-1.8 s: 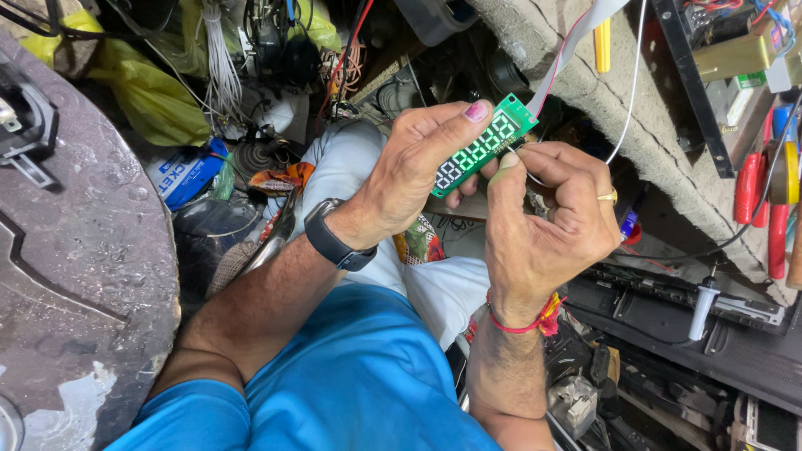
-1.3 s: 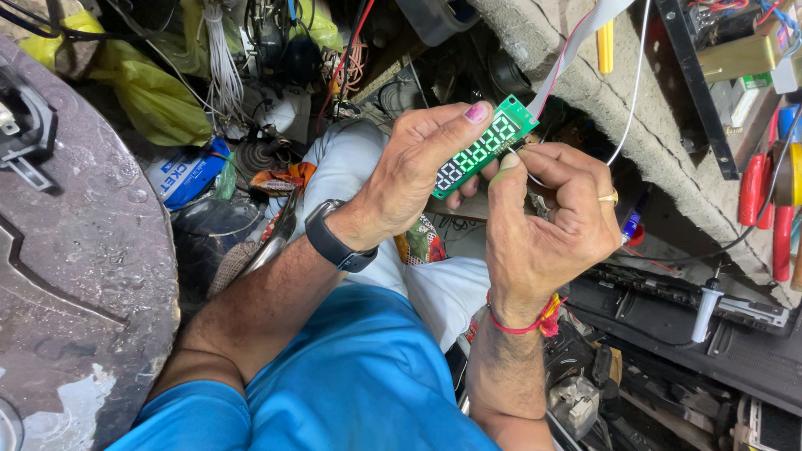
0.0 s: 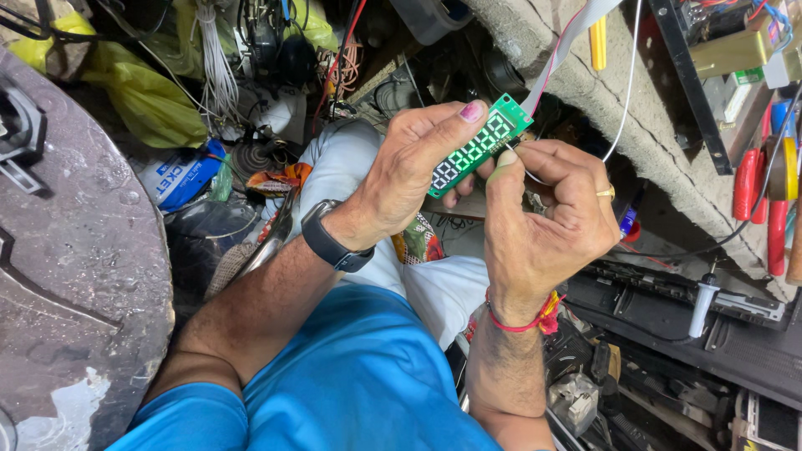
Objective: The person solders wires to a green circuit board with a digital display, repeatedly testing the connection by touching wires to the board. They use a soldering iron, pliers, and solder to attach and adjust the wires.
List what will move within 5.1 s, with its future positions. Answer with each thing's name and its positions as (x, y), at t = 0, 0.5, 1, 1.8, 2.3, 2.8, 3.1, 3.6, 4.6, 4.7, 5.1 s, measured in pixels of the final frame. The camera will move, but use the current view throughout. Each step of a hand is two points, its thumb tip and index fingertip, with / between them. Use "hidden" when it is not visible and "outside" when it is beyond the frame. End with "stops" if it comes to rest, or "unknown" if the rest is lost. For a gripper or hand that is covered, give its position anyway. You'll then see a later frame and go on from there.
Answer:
green digital display board: (477, 145) (478, 145) (477, 147) (481, 148) (481, 149) (483, 149) (482, 149) (481, 146) (458, 126) stops
thin white wire: (627, 106) (629, 105) (631, 99) (637, 103) (634, 101) (637, 101) (640, 101) (639, 98) (631, 69) stops
left hand: (469, 107)/(498, 141) (471, 107)/(499, 141) (471, 109)/(499, 141) (474, 109)/(503, 141) (475, 109)/(501, 141) (475, 111)/(505, 140) (476, 112)/(504, 141) (461, 95)/(506, 135) (392, 49)/(483, 113) stops
right hand: (510, 151)/(518, 161) (511, 151)/(521, 161) (511, 152)/(525, 154) (513, 155)/(525, 159) (515, 153)/(527, 156) (518, 151)/(530, 154) (517, 152)/(526, 153) (527, 153)/(536, 160) (546, 161)/(558, 155) (541, 162)/(554, 156) (537, 163)/(550, 157)

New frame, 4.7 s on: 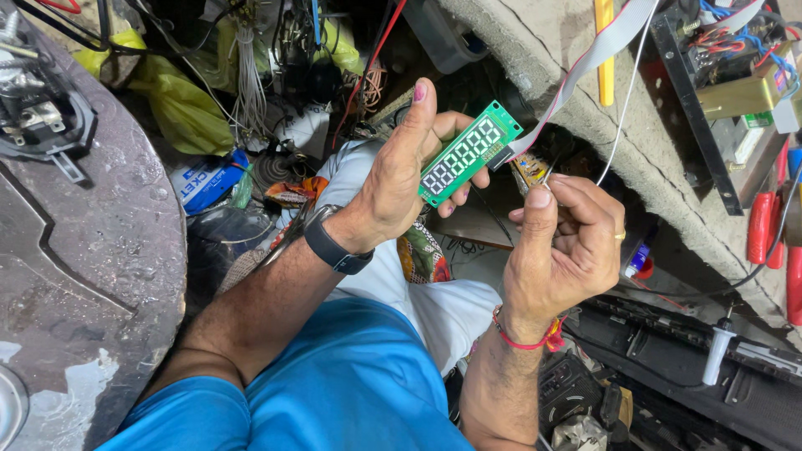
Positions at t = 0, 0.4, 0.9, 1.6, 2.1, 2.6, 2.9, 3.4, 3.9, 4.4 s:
green digital display board: (467, 154) (469, 153) (468, 153) (469, 155) (468, 158) (458, 153) (437, 146) (433, 142) (448, 149) (448, 149)
thin white wire: (623, 113) (620, 114) (612, 116) (603, 116) (607, 121) (617, 120) (631, 132) (618, 132) (641, 126) (705, 147)
left hand: (413, 84)/(491, 144) (413, 85)/(491, 144) (414, 86)/(490, 147) (415, 89)/(490, 150) (417, 90)/(490, 151) (409, 88)/(486, 138) (406, 87)/(477, 130) (410, 88)/(415, 93) outside outside
right hand: (542, 189)/(555, 184) (538, 190)/(551, 185) (528, 189)/(539, 187) (520, 187)/(532, 187) (519, 192)/(530, 192) (542, 208)/(555, 207) (571, 229)/(586, 226) (563, 257)/(588, 262) (596, 273)/(621, 268) outside

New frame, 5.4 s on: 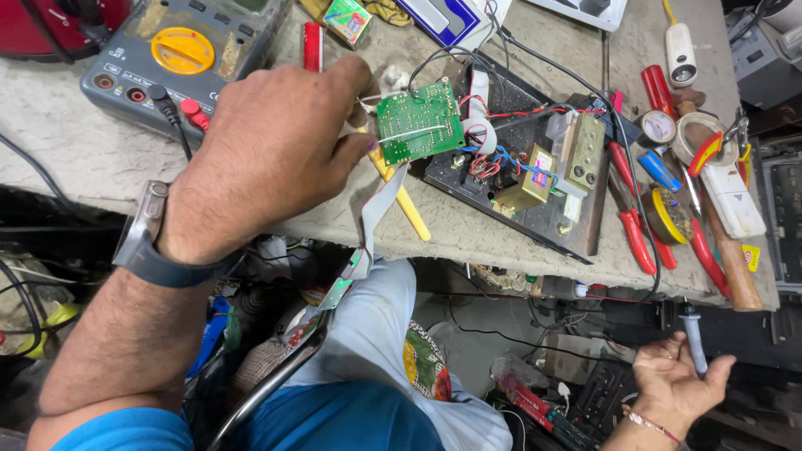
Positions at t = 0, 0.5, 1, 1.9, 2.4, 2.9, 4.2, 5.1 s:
thin white wire: (373, 98) (369, 111) (376, 115) (410, 128) (410, 132) (410, 142) (415, 142) (417, 144)
soldering iron with grey handle: (692, 328) (734, 406) (728, 335) (711, 120) (637, 73) (600, 63) (593, 64) (593, 78)
left hand: (369, 142)/(361, 94) (367, 149)/(357, 100) (348, 146)/(358, 99) (400, 139)/(390, 130) (384, 142)/(384, 122) (382, 153)/(384, 136) (385, 159)/(388, 131) (388, 162)/(388, 137)
right hand: (741, 362)/(687, 330) (774, 439)/(731, 419) outside/(794, 428) (794, 131)/(734, 145) (735, 19)/(679, 70) outside/(636, 47) (648, 6)/(618, 62) (634, 27)/(613, 81)

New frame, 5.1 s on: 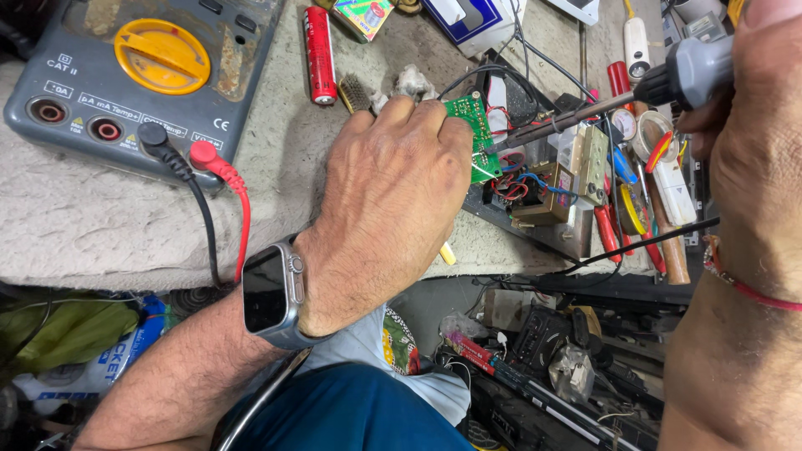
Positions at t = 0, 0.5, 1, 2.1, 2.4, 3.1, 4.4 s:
thin white wire: (476, 167) (474, 166) (478, 166) (463, 173) (458, 175) (461, 176) (464, 180)
soldering iron with grey handle: (639, 91) (737, 79) (754, 202) (731, 245) (722, 264) (647, 287) (633, 263)
left hand: (437, 184)/(441, 156) (433, 185)/(441, 153) (438, 187)/(454, 159) (471, 166)/(446, 159) stops
right hand: (734, 61)/(688, 112) outside/(744, 130) outside/(790, 262) (785, 280)/(733, 281) (790, 314)/(724, 292) (709, 303)/(669, 275) (675, 314)/(733, 307)

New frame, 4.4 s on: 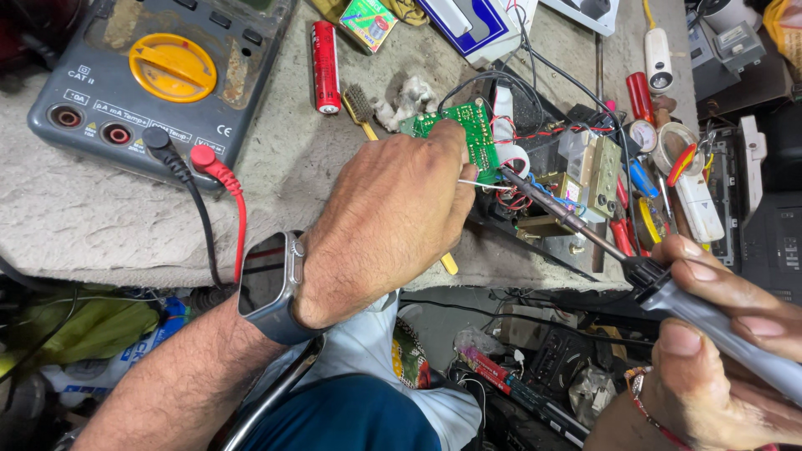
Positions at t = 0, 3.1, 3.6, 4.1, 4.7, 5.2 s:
green digital display board: hidden (357, 303) (357, 303) (346, 315) (332, 329) (363, 369)
thin white wire: (465, 182) hidden (468, 283) (435, 436) (466, 354) (468, 342)
soldering iron with grey handle: (639, 272) (654, 327) (650, 319) stops
square green circuit board: (461, 138) hidden (528, 193) hidden hidden hidden
left hand: (470, 169)/(440, 160) (501, 176)/(481, 158) (418, 340)/(422, 323) outside (294, 327)/(343, 301) (330, 376)/(380, 340)
right hand: (685, 328)/(747, 323) (670, 333)/(662, 326) (582, 315)/(576, 305) (529, 447)/(506, 405) outside/(550, 431) (477, 432)/(487, 415)

